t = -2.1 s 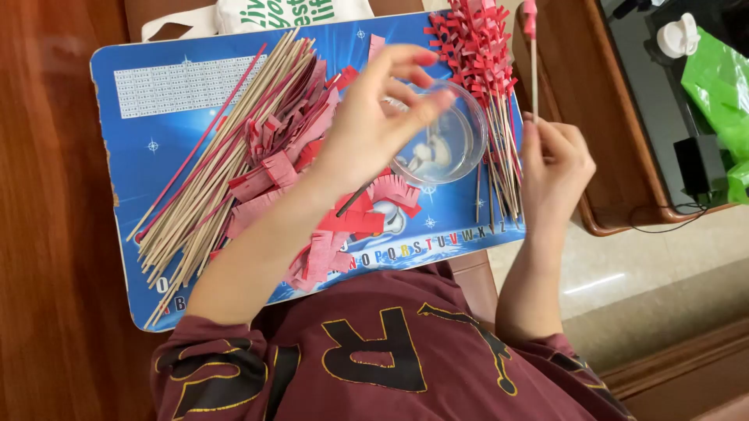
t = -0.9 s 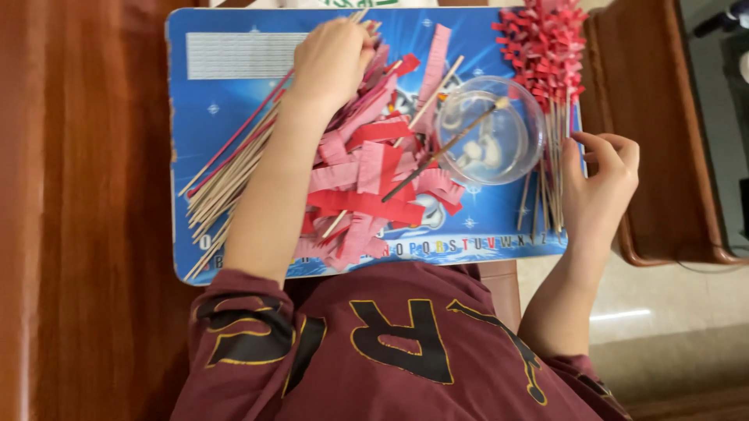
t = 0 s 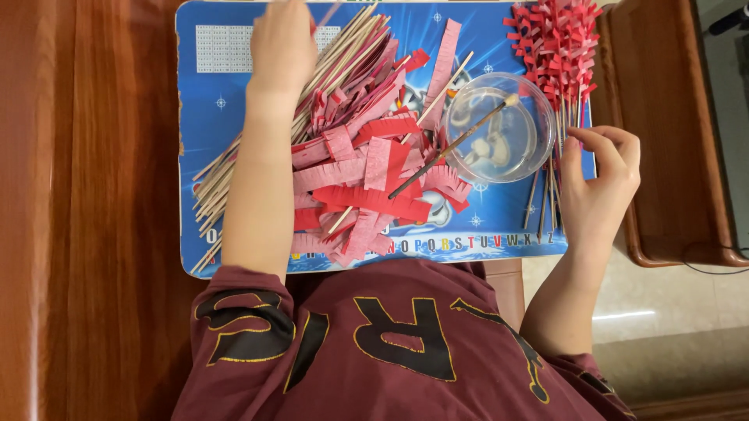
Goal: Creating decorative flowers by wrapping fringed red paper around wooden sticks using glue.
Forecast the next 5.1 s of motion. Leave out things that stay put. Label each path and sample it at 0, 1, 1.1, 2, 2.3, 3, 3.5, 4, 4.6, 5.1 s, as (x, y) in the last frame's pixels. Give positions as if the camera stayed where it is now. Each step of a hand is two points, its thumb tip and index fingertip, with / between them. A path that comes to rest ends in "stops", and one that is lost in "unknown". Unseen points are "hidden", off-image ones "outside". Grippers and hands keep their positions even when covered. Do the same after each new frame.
thin wooden stick with pink side: (324, 18) (616, 179) (621, 185) (618, 196) (612, 186) (608, 192) (532, 119) (487, 159) (493, 169) (558, 186)
fringed red paper strip: hidden hidden hidden hidden hidden (465, 142) (448, 131) (439, 135) (394, 131) (430, 120)
tangle of red and pink fringed strips: hidden hidden hidden hidden hidden (481, 183) (473, 176) (445, 179) (452, 182) (494, 187)
left hand: (305, 28)/(307, 25) (356, 82)/(356, 67) (320, 88)/(312, 69) (453, 195)/(449, 188) (450, 185)/(449, 182) (467, 144)/(462, 119) (449, 125)/(443, 112) (428, 134)/(433, 122) (372, 64)/(377, 54) (436, 53)/(437, 31)
right hand: (573, 144)/(571, 136) (696, 198)/(620, 191) (666, 176)/(606, 178) (585, 140)/(555, 150) (570, 138)/(541, 148) (567, 146)/(534, 152) (526, 157)/(529, 143) (453, 153)/(470, 123) (457, 180)/(479, 152) (565, 206)/(538, 163)

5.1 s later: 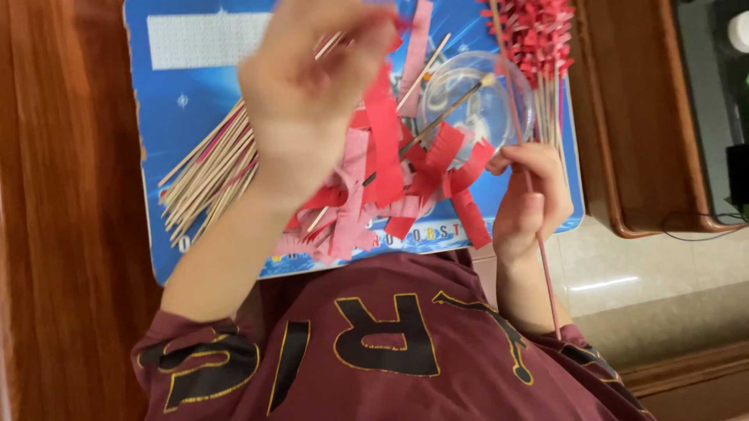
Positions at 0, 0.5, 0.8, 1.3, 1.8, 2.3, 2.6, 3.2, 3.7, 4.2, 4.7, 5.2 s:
thin wooden stick with pink side: (527, 175) (498, 172) (523, 186) (501, 169) (554, 171) (533, 191) (635, 164) (645, 175) (677, 161) (548, 174) (597, 147) (525, 117)
fringed red paper strip: (382, 117) (496, 287) (492, 257) (451, 227) (500, 218) (484, 258) (509, 245) (508, 222) (483, 206) (501, 175) (474, 134) (477, 74)
left hand: (379, 42)/(378, 17) (494, 277)/(512, 266) (504, 247)/(511, 235) (466, 204)/(456, 196) (445, 208)/(439, 256) (456, 204)/(486, 234) (455, 211)/(495, 245) (445, 246)/(452, 245) (442, 190)/(448, 173) (482, 190)/(498, 174) (452, 83)/(462, 74) outside
right hand: (537, 195)/(509, 150) (494, 177)/(473, 142) (517, 186)/(501, 146) (480, 218)/(496, 185) (519, 204)/(540, 182) (504, 221)/(519, 210) (591, 183)/(620, 165) (606, 201)/(629, 177) (662, 248)/(656, 184) (506, 192)/(527, 169) (564, 165)/(598, 129) (516, 182)/(531, 152)

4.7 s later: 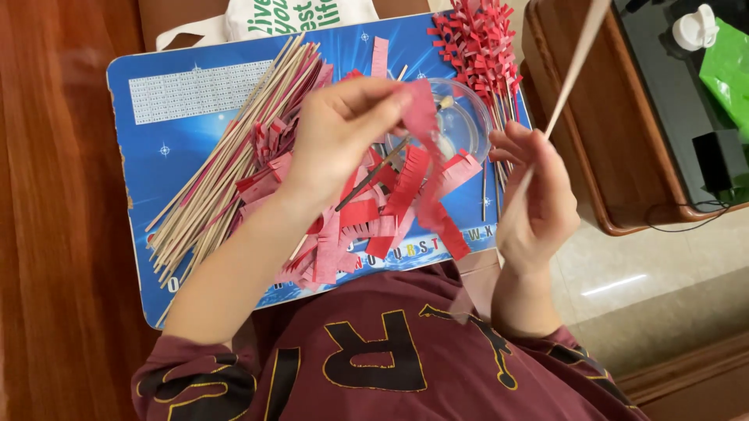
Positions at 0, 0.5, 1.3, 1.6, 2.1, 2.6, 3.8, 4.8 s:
thin wooden stick with pink side: (540, 146) (475, 126) (455, 118) (456, 118) (455, 118) (453, 120) (445, 132) (443, 141)
fringed red paper strip: (429, 146) (423, 93) (450, 51) (469, 46) (468, 51) (458, 55) (458, 96) (453, 101)
left hand: (401, 103)/(411, 94) (403, 12)/(411, 3) (412, 6)/outside (407, 10)/outside (413, 22)/outside (412, 21)/outside (415, 40)/(427, 24) (414, 38)/(432, 15)
right hand: (515, 165)/(536, 130) (477, 186)/(486, 157) (460, 184)/(469, 154) (462, 183)/(470, 155) (461, 185)/(469, 157) (460, 185)/(469, 159) (457, 187)/(462, 166) (458, 187)/(454, 166)

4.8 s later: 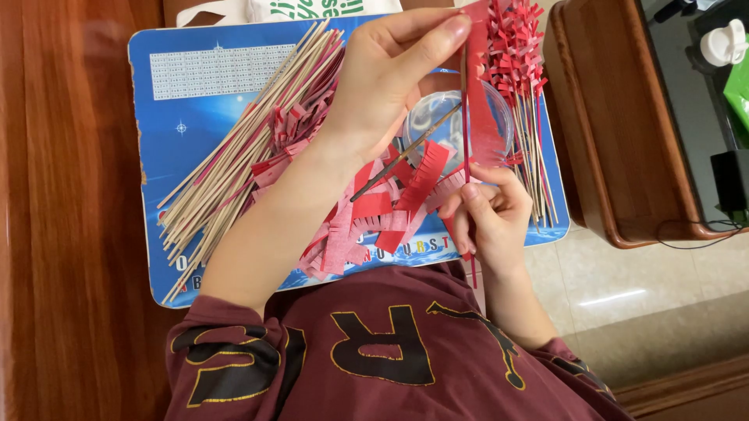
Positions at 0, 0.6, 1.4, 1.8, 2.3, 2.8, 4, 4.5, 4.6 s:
fringed red paper strip: (482, 99) (466, 100) (475, 102) (486, 109) (464, 104) (462, 94) (490, 117) stops
left hand: (450, 33)/(469, 11) (455, 38)/(467, 16) (450, 39)/(479, 47) (461, 40)/(479, 23) (460, 35)/(471, 33) (459, 22)/(479, 23) (460, 55)/(477, 37) (475, 65)/(486, 39) (474, 65)/(484, 44)

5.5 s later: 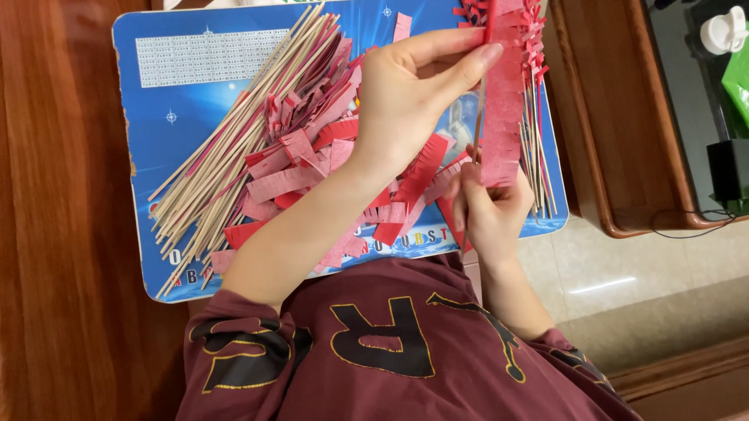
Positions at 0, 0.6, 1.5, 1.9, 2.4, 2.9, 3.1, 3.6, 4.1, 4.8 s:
fringed red paper strip: (503, 99) (502, 108) (481, 102) (485, 97) (499, 99) (505, 97) (509, 95) (507, 97) (495, 84) (508, 75)
left hand: (486, 56)/(485, 36) (486, 57)/(504, 40) (470, 54)/(479, 39) (469, 54)/(494, 56) (471, 65)/(500, 60) (480, 75)/(498, 70) (480, 81)/(490, 69) (488, 89)/(506, 83) (478, 70)/(490, 61) (489, 85)/(491, 73)
right hand: (469, 168)/(467, 148) (475, 176)/(470, 156) (461, 173)/(460, 168) (469, 178)/(454, 169) (485, 180)/(462, 180) (481, 176)/(456, 177) (482, 175)/(462, 170) (492, 182)/(462, 183) (469, 177)/(463, 167) (479, 168)/(472, 159)

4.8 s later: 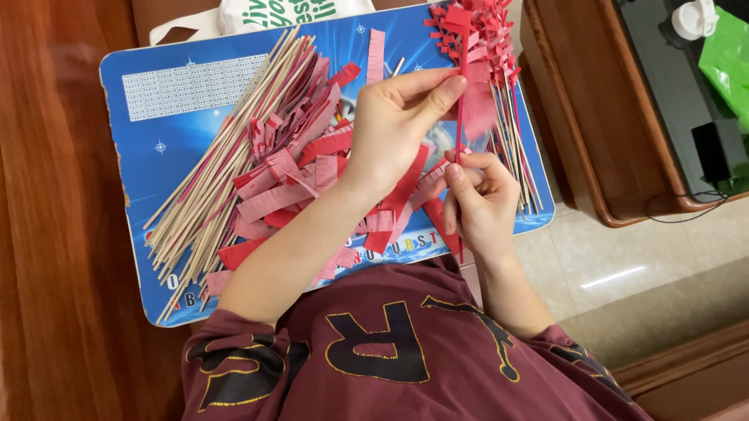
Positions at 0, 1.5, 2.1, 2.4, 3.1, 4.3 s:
thin wooden stick with pink side: (459, 129) (463, 134) (443, 127) (427, 127) (439, 128) (403, 119)
fringed red paper strip: (474, 76) (471, 85) (450, 79) (433, 73) (440, 63) (396, 52)
tangle of red and pink fringed strips: (417, 193) (417, 193) (417, 193) (417, 193) (417, 193) (391, 178)
left hand: (456, 87)/(459, 75) (458, 96)/(469, 93) (441, 80)/(444, 77) (428, 63)/(430, 66) (431, 53)/(437, 63) (376, 36)/(387, 33)
right hand: (458, 168)/(451, 160) (501, 132)/(472, 131) (526, 107)/(497, 85) (539, 96)/(503, 75) (502, 106)/(479, 58) (407, 168)/(391, 157)

